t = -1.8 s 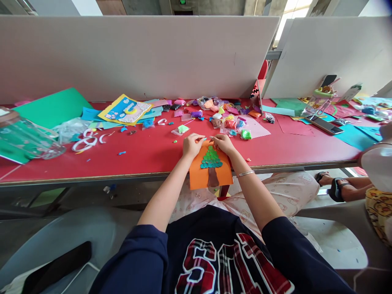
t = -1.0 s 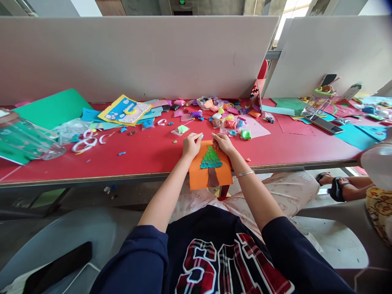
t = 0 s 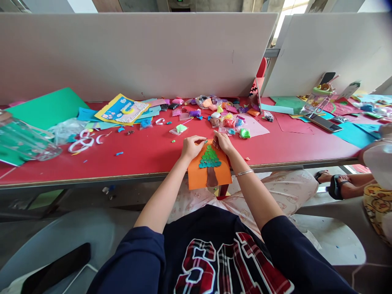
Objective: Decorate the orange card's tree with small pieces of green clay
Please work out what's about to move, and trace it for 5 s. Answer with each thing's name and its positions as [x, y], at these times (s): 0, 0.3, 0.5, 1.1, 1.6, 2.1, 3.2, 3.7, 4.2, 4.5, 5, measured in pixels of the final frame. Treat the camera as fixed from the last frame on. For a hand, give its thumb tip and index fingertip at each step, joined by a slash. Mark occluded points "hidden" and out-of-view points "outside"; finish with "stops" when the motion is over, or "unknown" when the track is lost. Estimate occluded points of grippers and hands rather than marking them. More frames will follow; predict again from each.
small light green clay piece: [206, 140] [210, 145] [211, 148] [211, 151] [211, 151] [206, 156] [208, 152] [210, 153] hidden hidden hidden
left hand: [206, 140]/[207, 140] [210, 146]/[209, 146] [211, 148]/[211, 148] [212, 152]/[211, 151] [211, 150]/[210, 150] [205, 156]/[205, 156] [208, 152]/[210, 150] [204, 157]/[211, 152] [202, 160]/[210, 152] stops

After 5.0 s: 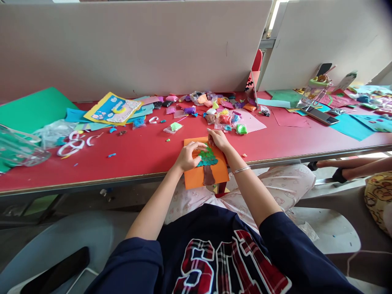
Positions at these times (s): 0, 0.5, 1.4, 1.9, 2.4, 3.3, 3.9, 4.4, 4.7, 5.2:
left hand: [198, 158]/[206, 148] [198, 154]/[205, 148] [206, 135]/[205, 140] [206, 136]/[205, 141] [204, 135]/[205, 138] [203, 133]/[201, 137] [202, 134]/[202, 135] [201, 132]/[202, 134] [202, 133]/[202, 137] [203, 135]/[203, 137]

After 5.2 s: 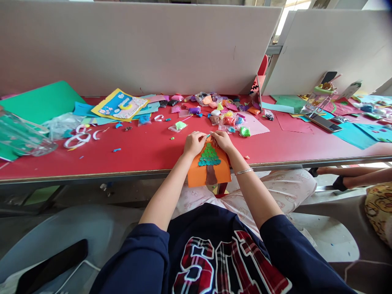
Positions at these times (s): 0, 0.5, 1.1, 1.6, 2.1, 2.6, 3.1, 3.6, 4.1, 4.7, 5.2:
small light green clay piece: [208, 136] [213, 150] [206, 155] [207, 152] [203, 149] [203, 152] stops
left hand: [207, 135]/[207, 138] [211, 149]/[213, 149] [207, 154]/[207, 155] [205, 155]/[207, 153] [203, 150]/[203, 150] [198, 155]/[202, 151] [196, 156]/[201, 153] stops

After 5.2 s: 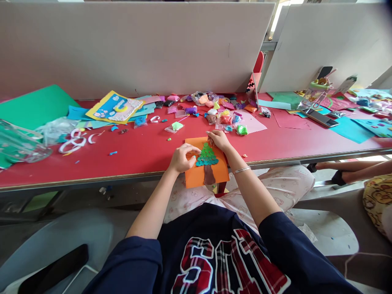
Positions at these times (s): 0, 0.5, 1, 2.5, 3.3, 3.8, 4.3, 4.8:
small light green clay piece: [200, 154] [200, 154] [198, 155] [198, 156] [199, 157] [198, 156] [196, 152] [196, 140]
left hand: [193, 158]/[199, 154] [193, 157]/[199, 154] [195, 155]/[198, 154] [196, 155]/[198, 157] [195, 155]/[199, 157] [196, 155]/[197, 158] [195, 151]/[197, 152] [196, 137]/[198, 141]

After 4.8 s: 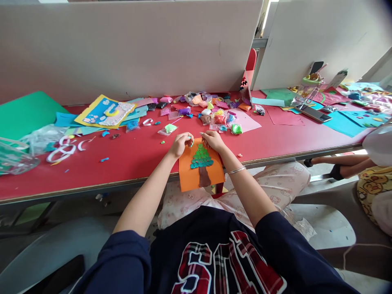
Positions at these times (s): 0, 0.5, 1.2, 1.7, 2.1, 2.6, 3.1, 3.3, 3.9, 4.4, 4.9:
small light green clay piece: [190, 141] [197, 141] [199, 138] [195, 136] [174, 127] [187, 131] [187, 132] [185, 130] [187, 134] [195, 153] [198, 156]
left hand: [190, 139]/[192, 143] [198, 138]/[196, 139] [197, 139]/[200, 140] [194, 135]/[195, 136] [174, 127]/[179, 134] [185, 130]/[184, 136] [185, 130]/[183, 135] [185, 131]/[185, 134] [187, 134]/[189, 133] [196, 151]/[195, 150] [199, 156]/[198, 156]

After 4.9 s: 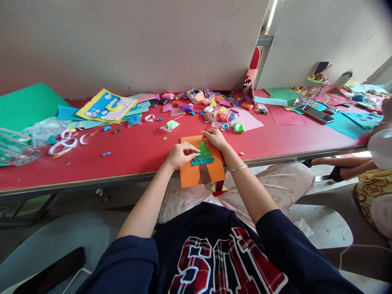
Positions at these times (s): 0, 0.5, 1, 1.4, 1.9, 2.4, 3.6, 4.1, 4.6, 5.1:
left hand: [200, 153]/[199, 153] [197, 152]/[198, 153] [190, 154]/[192, 151] [190, 154]/[192, 153] [188, 155]/[192, 153] [190, 156]/[194, 155] [201, 136]/[200, 135] [201, 137]/[203, 139] [200, 136]/[201, 143] [199, 135]/[200, 138]

